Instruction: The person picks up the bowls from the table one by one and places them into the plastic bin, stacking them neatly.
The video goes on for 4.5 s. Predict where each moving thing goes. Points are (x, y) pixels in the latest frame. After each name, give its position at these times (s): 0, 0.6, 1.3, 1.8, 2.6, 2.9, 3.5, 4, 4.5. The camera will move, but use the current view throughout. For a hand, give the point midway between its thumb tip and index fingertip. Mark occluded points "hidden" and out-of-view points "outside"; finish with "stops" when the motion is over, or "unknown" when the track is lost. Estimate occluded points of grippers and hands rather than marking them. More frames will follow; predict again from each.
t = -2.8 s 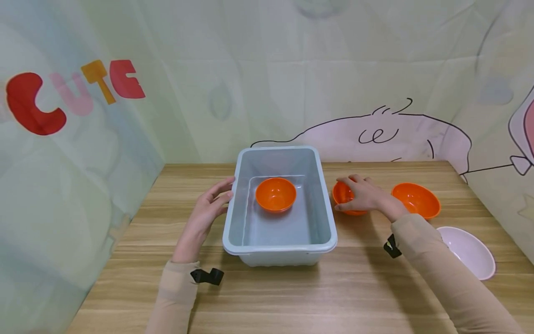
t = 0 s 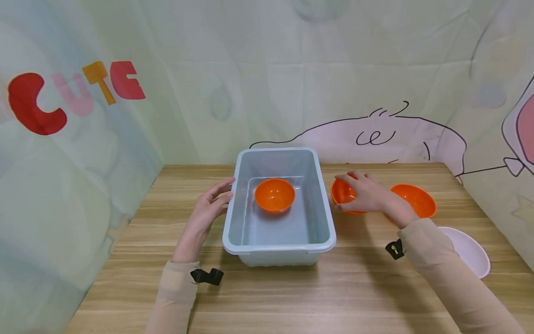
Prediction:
orange plastic bowl: (350, 195) (349, 193) (348, 187) (347, 185) (340, 179) (338, 176) (331, 171) (327, 168) (317, 167)
right hand: (325, 190) (325, 188) (324, 180) (322, 180) (316, 172) (314, 170) (306, 166) (303, 164) (293, 164)

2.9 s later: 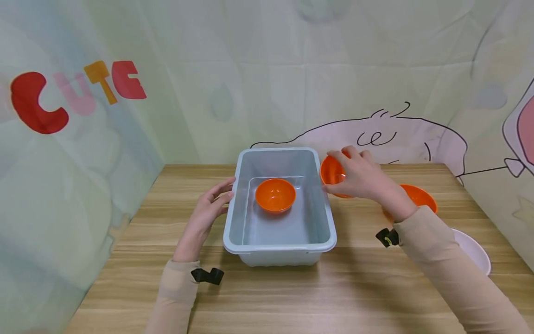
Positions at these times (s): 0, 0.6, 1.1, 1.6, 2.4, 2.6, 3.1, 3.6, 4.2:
orange plastic bowl: (340, 176) (333, 171) (328, 168) (319, 167) (306, 168) (304, 168) (294, 167) (287, 167) (282, 169)
right hand: (315, 170) (308, 166) (304, 164) (294, 164) (283, 164) (279, 165) (270, 163) (263, 163) (257, 167)

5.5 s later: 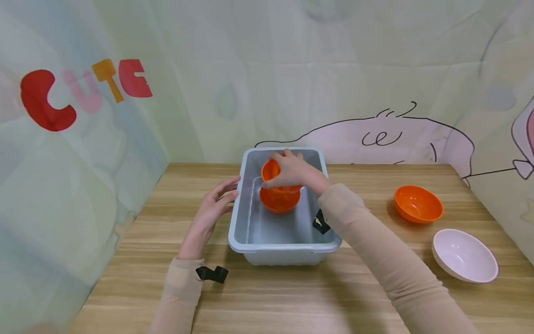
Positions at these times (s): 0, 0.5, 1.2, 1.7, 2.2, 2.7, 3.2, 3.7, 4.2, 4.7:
orange plastic bowl: (281, 173) (280, 177) (279, 181) (279, 183) (279, 187) (279, 188) (278, 190) stops
right hand: (257, 171) (256, 173) (255, 177) (254, 179) (253, 181) (253, 183) (253, 186) stops

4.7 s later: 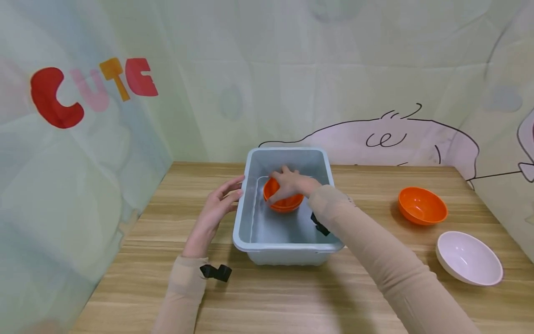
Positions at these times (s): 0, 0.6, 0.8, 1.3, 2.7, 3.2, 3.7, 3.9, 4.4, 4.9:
right hand: (258, 189) (260, 181) (259, 180) (260, 178) (258, 173) (259, 169) (268, 167) (272, 166) (280, 165) (288, 167)

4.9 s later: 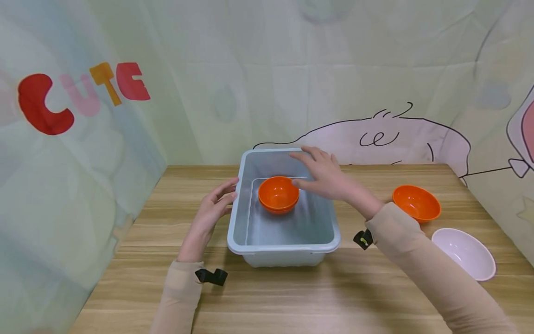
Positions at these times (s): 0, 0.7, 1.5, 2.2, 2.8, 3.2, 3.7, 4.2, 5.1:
right hand: (281, 168) (296, 171) (322, 171) (339, 177) (351, 179) (359, 179) (367, 182) (373, 188) (384, 192)

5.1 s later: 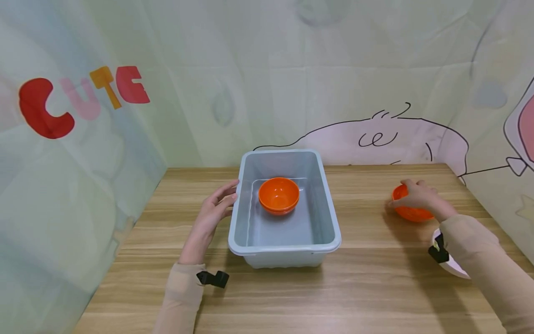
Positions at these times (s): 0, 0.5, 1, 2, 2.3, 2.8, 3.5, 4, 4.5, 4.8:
orange plastic bowl: (415, 203) (415, 203) (415, 203) (414, 203) (412, 202) (407, 200) (401, 198) (397, 198) (392, 201) (390, 202)
right hand: (383, 192) (384, 193) (384, 193) (384, 191) (382, 190) (376, 190) (371, 188) (366, 188) (362, 191) (360, 193)

